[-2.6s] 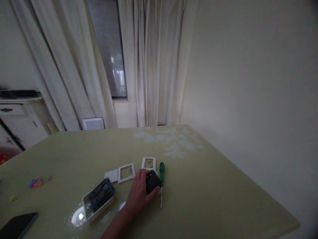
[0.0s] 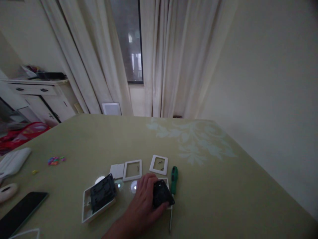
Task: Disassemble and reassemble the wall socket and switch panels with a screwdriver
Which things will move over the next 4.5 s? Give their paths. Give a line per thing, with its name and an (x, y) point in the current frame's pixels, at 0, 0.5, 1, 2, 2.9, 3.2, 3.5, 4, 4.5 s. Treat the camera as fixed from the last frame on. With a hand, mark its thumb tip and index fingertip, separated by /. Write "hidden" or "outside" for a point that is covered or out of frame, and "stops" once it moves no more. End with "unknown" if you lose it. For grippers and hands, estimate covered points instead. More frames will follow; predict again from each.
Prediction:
dark socket module with white face: (162, 194) (158, 190) (156, 200) (161, 197) (161, 196) (162, 196) (162, 197) (162, 197) (161, 202)
white socket mounting box: (164, 195) (164, 195) (164, 195) (164, 195) (162, 201) (163, 200) (162, 200) (161, 200) (161, 206)
left hand: (163, 201)/(161, 183) (158, 194)/(154, 191) (157, 199)/(159, 200) (158, 216)/(157, 174) (157, 216)/(158, 180) (159, 213)/(160, 181) (159, 213)/(160, 181) (161, 213)/(161, 183) (159, 216)/(163, 187)

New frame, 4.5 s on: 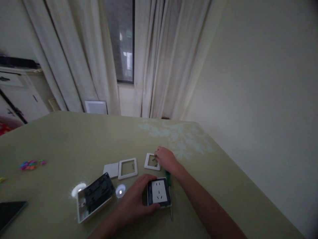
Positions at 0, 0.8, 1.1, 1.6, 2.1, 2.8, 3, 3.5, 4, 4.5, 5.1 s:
green-handled screwdriver: (169, 184) (169, 184) (169, 184) (171, 182) (174, 179) (172, 180) (172, 179) (172, 179) (172, 179) (174, 159) (164, 160)
small metal screw: (154, 159) (157, 185) (155, 185) (148, 179) (151, 187) (151, 193) (151, 194) (151, 194) (150, 195) hidden hidden
left hand: (156, 205)/(158, 180) (157, 188)/(155, 187) (155, 187)/(154, 188) (148, 177)/(150, 178) (149, 185)/(152, 187) (150, 189)/(152, 193) (148, 192)/(152, 196) (150, 194)/(152, 196) (151, 192)/(151, 197) (154, 209)/(157, 180) (153, 204)/(154, 180)
right hand: (156, 157)/(155, 160) (158, 185)/(157, 184) (157, 188)/(155, 187) (166, 166)/(165, 166) (166, 169)/(164, 163) (166, 168)/(164, 163) (166, 168)/(164, 163) (166, 168)/(164, 162) (165, 170)/(166, 159) (170, 152)/(173, 135) (156, 161)/(154, 145)

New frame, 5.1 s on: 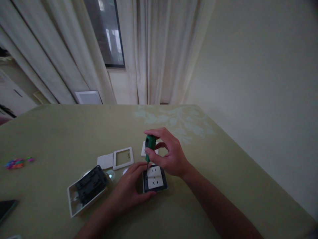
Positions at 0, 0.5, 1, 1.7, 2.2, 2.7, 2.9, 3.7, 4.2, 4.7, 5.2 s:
green-handled screwdriver: (149, 153) (150, 159) (147, 168) (145, 168) (146, 170) (149, 167) (150, 164) (148, 165) (148, 165) (147, 165) (151, 165)
right hand: (148, 150)/(144, 133) (145, 164)/(138, 146) (148, 166)/(134, 150) (146, 165)/(135, 147) (147, 163)/(135, 144) (147, 165)/(136, 150) (148, 163)/(139, 146) (144, 165)/(135, 144) (145, 166)/(135, 147) (142, 171)/(134, 149) (141, 168)/(139, 156)

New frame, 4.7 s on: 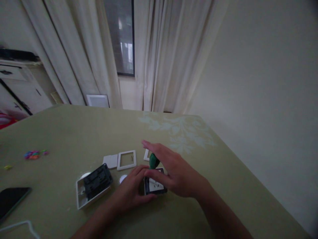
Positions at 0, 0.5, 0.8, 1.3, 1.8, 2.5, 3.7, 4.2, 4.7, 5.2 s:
green-handled screwdriver: (153, 164) (156, 165) (157, 167) (154, 166) (154, 167) (163, 162) (181, 165) (180, 165) (183, 167) (183, 167)
small metal screw: hidden hidden hidden hidden hidden (154, 162) hidden (178, 184) (180, 194) (180, 199)
left hand: (152, 192)/(154, 172) (151, 194)/(154, 171) (153, 195)/(154, 171) (152, 195)/(155, 173) (153, 194)/(156, 172) (153, 197)/(156, 174) (153, 155)/(155, 155) (165, 181)/(167, 180) (169, 186)/(170, 191) (167, 194)/(166, 197)
right hand: (147, 169)/(142, 150) (147, 167)/(146, 157) (149, 164)/(147, 162) (150, 164)/(146, 151) (148, 174)/(144, 151) (162, 153)/(165, 135) (184, 150)/(185, 156) stops

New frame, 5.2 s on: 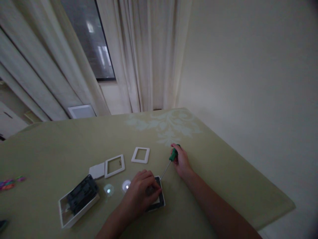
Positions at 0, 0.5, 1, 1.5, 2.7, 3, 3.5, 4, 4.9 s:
dark socket module with white face: (156, 200) (156, 200) (156, 200) (155, 194) (140, 191) (136, 192) (135, 192) stops
white socket mounting box: (157, 202) (157, 202) (157, 202) (156, 197) (138, 196) (133, 196) stops
green-handled screwdriver: (171, 159) (172, 159) (172, 159) (171, 159) (169, 154) (148, 160) (140, 165) (133, 167) (135, 173)
left hand: (158, 188)/(157, 191) (161, 189)/(157, 194) (163, 190)/(157, 194) (161, 184)/(161, 182) (145, 175)/(147, 168) (141, 175)/(146, 172) (140, 175)/(145, 174) stops
right hand: (172, 144)/(173, 147) (172, 144)/(173, 147) (172, 144)/(173, 147) (172, 143)/(173, 147) (167, 139)/(174, 140) (143, 145)/(146, 146) (136, 151)/(139, 152) (129, 168)/(123, 163) (127, 179)/(120, 161)

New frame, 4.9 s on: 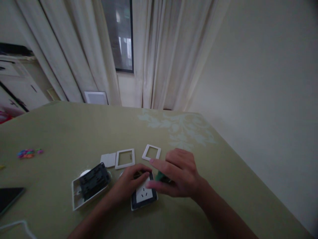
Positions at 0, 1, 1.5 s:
green-handled screwdriver: (160, 177) (156, 170) (162, 172)
right hand: (151, 181)/(146, 160) (155, 172)/(148, 150) (154, 170)/(152, 158)

